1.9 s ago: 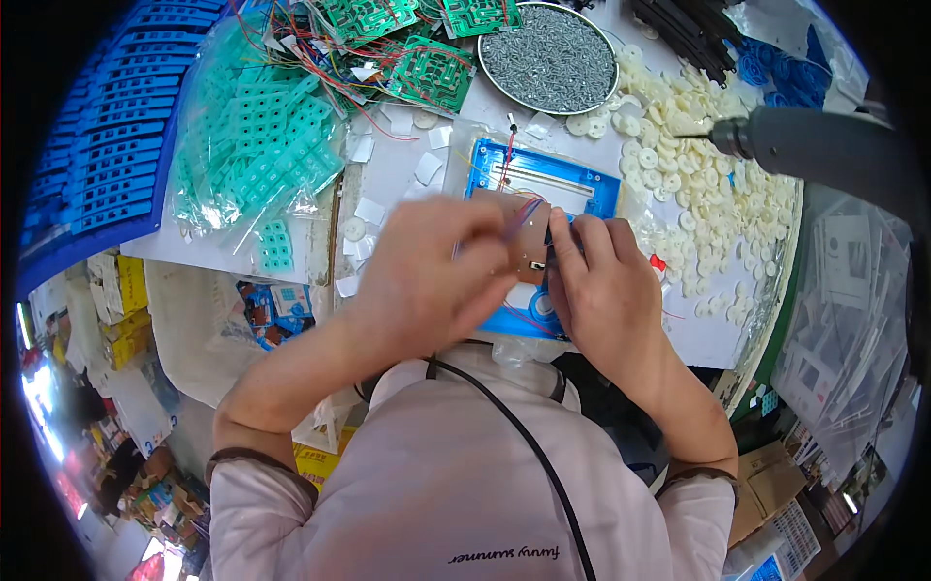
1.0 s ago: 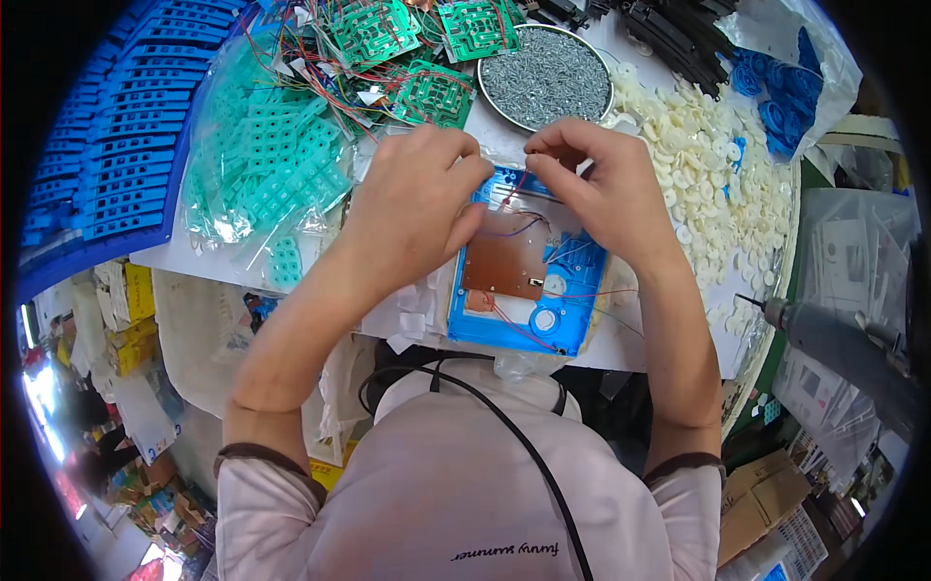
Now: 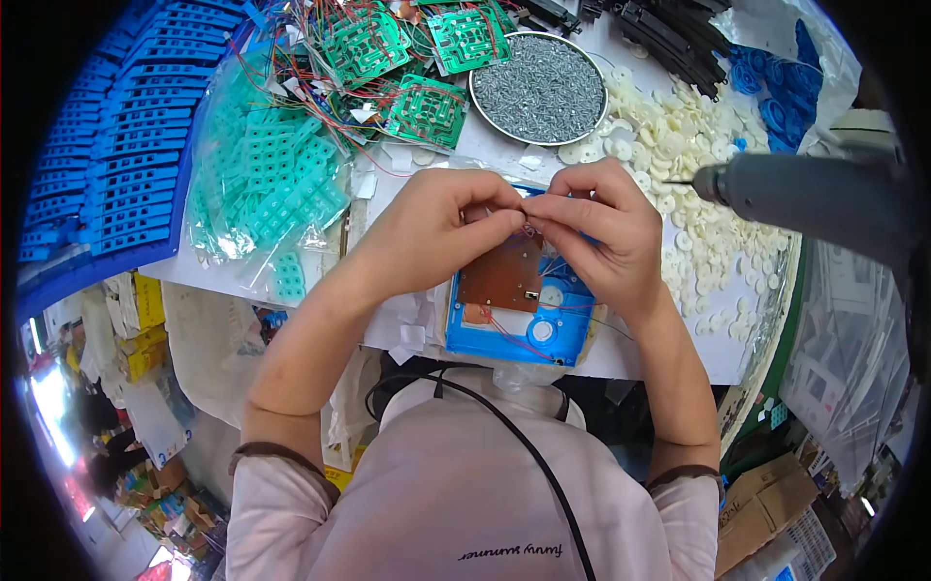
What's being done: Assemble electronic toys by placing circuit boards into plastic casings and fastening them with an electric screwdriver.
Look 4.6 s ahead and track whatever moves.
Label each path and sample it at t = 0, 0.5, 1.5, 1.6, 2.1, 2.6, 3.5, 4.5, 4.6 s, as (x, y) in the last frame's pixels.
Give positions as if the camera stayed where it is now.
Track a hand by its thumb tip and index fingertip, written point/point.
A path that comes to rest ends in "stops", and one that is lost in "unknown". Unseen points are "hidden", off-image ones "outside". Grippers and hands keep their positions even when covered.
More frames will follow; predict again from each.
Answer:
small black switch on wires: (522, 212) (531, 236) (537, 224) (537, 225) (540, 226) (539, 232) (539, 249) (498, 218) (497, 212)
black plastic roller module: hidden hidden hidden hidden hidden hidden (651, 14) (551, 251) (547, 250)
left hand: (512, 220)/(518, 221) (519, 246)/(519, 233) (529, 239)/(530, 223) (528, 240)/(531, 222) (530, 241)/(528, 231) (530, 247)/(537, 233) (523, 256)/(536, 240) (482, 225)/(491, 216) (481, 220)/(487, 211)
right hand: (538, 226)/(533, 202) (559, 260)/(524, 206) (585, 241)/(574, 199) (581, 243)/(569, 204) (572, 248)/(558, 229) (601, 233)/(582, 198) (651, 34)/outside (547, 268)/(576, 220) (551, 278)/(579, 221)

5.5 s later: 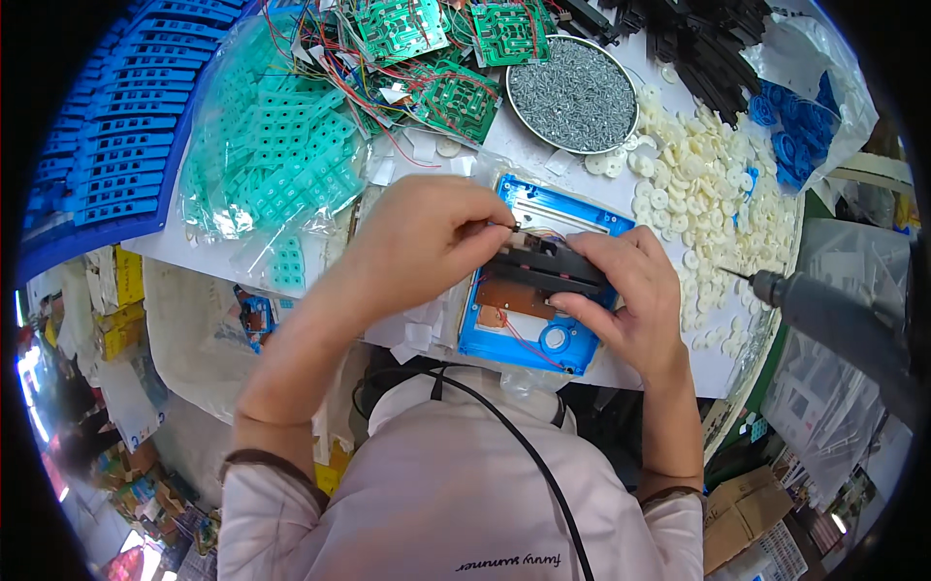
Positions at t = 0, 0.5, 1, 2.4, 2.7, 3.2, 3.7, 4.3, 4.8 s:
black plastic roller module: (550, 270) (552, 278) (561, 298) (538, 292) (539, 293) (544, 290) stops
gray electric screwdriver: (847, 330) (847, 330) (847, 330) (847, 330) (847, 330) (847, 330) (847, 330) (829, 329) (782, 421)
left hand: (498, 228)/(499, 220) (523, 263)/(516, 247) (505, 303)/(511, 267) (533, 260)/(515, 257) (536, 259)/(522, 257) (536, 251)/(519, 249) (595, 130)/(594, 128) (607, 254)/(599, 240) (556, 311)/(575, 303)
right hand: (559, 301)/(578, 247) (557, 308)/(574, 253) (555, 309)/(548, 261) (574, 309)/(552, 263) (567, 315)/(553, 261) (560, 315)/(579, 254) (582, 329)/(603, 273) (815, 374)/(842, 259) (718, 505)/(774, 416)

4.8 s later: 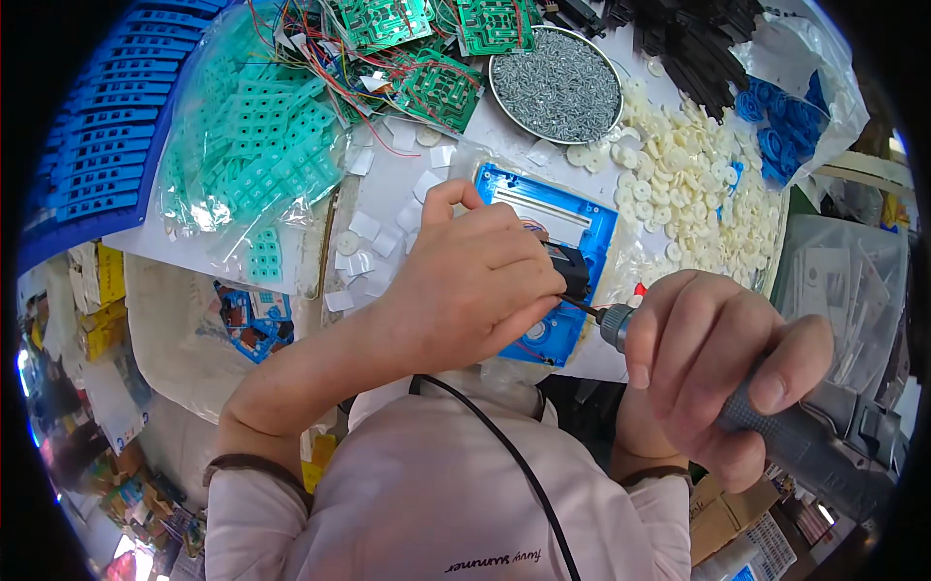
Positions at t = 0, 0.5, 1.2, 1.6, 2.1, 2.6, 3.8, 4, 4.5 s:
black plastic roller module: (550, 269) (529, 273) (529, 274) (527, 277) (531, 276) (531, 275) (539, 278) (543, 264) (557, 218)
gray electric screwdriver: (771, 410) (756, 358) (725, 360) (707, 373) (708, 374) (684, 389) (824, 349) (836, 273) (836, 273)
left hand: (536, 301)/(554, 292) (502, 312)/(514, 257) (505, 305)/(518, 250) (511, 312)/(521, 253) (515, 310)/(521, 256) (516, 308)/(524, 257) (513, 312)/(522, 263) (510, 284)/(522, 236) (507, 276)/(521, 202)
right hand: (708, 497)/(765, 404) (715, 407)/(745, 297) (629, 386)/(664, 275) (601, 393)/(642, 294) (597, 406)/(649, 308) (566, 413)/(619, 314) (817, 435)/(904, 376) (597, 309)/(631, 247) (585, 260)/(585, 187)

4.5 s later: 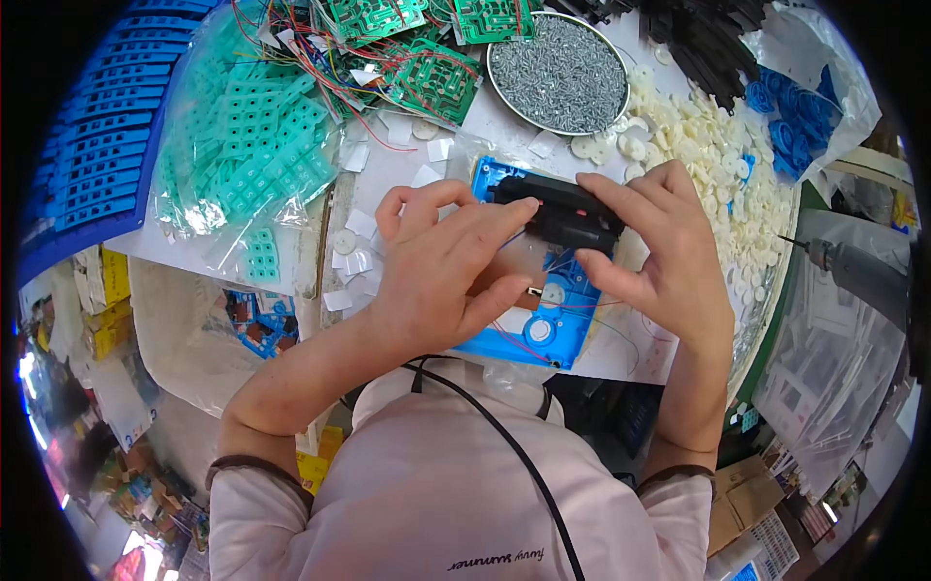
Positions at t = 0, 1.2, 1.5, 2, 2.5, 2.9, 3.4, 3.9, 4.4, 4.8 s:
blue toy casing with brown circuit board: (532, 266) (530, 272) (532, 290) (532, 301) (535, 278) (530, 268) stops
black plastic roller module: (561, 214) (551, 179) (600, 201) (583, 201) (574, 228) (565, 213) (554, 211) (547, 205) stops
left hand: (509, 274)/(524, 197) (476, 234)/(484, 157) (466, 228)/(498, 136) (480, 238)/(510, 160) (470, 225)/(489, 156) (467, 237)/(473, 160) (503, 222)/(522, 203) (502, 212)/(526, 192) (495, 209)/(524, 191) (492, 213)/(525, 192)
right hand: (591, 257)/(591, 181) (603, 219)/(598, 154) (675, 230)/(642, 149) (643, 255)/(633, 180) (603, 289)/(629, 206) (598, 257)/(609, 189) (584, 255)/(596, 186) (591, 248)/(590, 188) (585, 238)/(594, 191) (594, 257)/(603, 202)

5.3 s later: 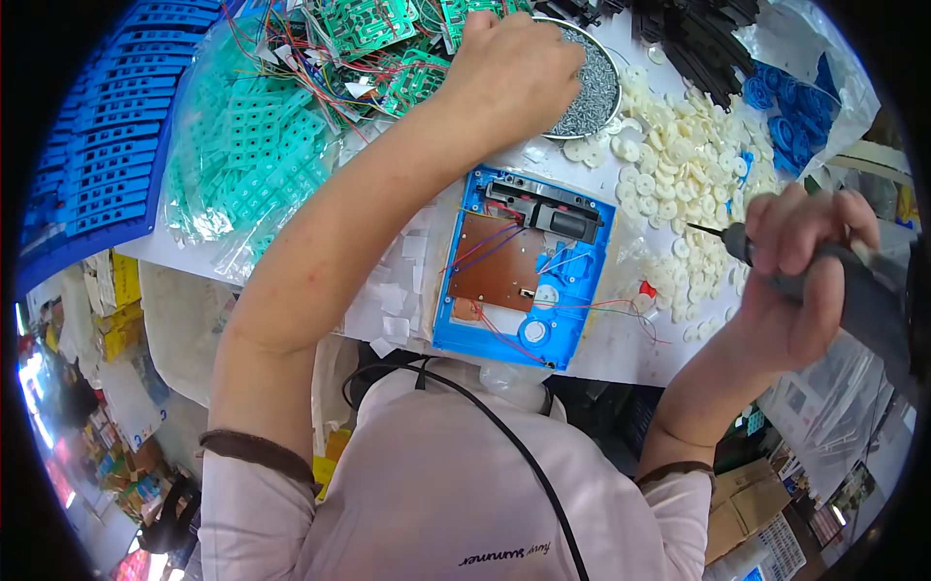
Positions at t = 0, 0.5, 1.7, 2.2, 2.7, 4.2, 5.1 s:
blue toy casing with brown circuit board: (524, 269) (524, 269) (524, 269) (259, 338) (213, 356) hidden hidden
black plastic roller module: (543, 209) hidden (568, 219) (169, 319) hidden hidden hidden
gray electric screwdriver: (832, 283) (799, 299) (765, 256) (867, 288) (837, 361) stops
small blue plastic dial: hidden hidden hidden hidden (764, 112) (544, 291) (540, 293)
left hand: (568, 80)/(558, 74) (582, 235)/(586, 230) (557, 245)/(557, 210) (194, 347)/(136, 234) (220, 369)/(210, 362) (516, 332)/(530, 305) (237, 52)/(244, 45)
right hand: (823, 285)/(840, 179) (794, 375)/(855, 216) (614, 191)/(662, 175) (893, 341)/(859, 157) (754, 109)/(769, 103) (560, 282)/(575, 279) (556, 331)/(552, 305)

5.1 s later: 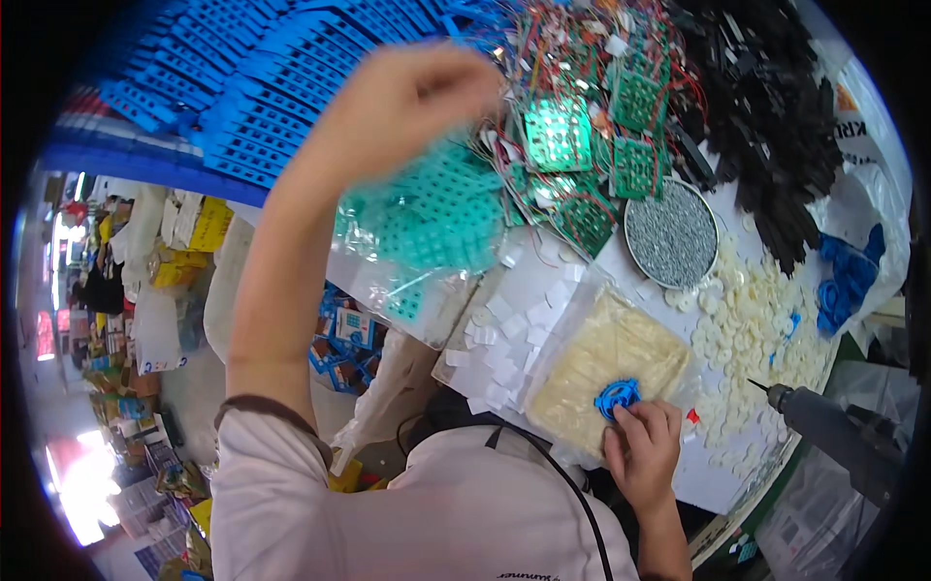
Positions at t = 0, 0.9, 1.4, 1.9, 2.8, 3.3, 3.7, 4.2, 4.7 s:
empty blue toy casing with keypad holes: hidden hidden (359, 60) (339, 85) (370, 60) (517, 216) (511, 232) (614, 359) (622, 357)
white printed faceplate: hidden hidden hidden hidden hidden hidden hidden (809, 464) (630, 396)
stack of white printed faceplates: hidden hidden hidden hidden hidden (865, 375) (853, 379) (806, 388) (806, 388)
right hand: (615, 432)/(621, 410) (680, 454)/(694, 441) unknown

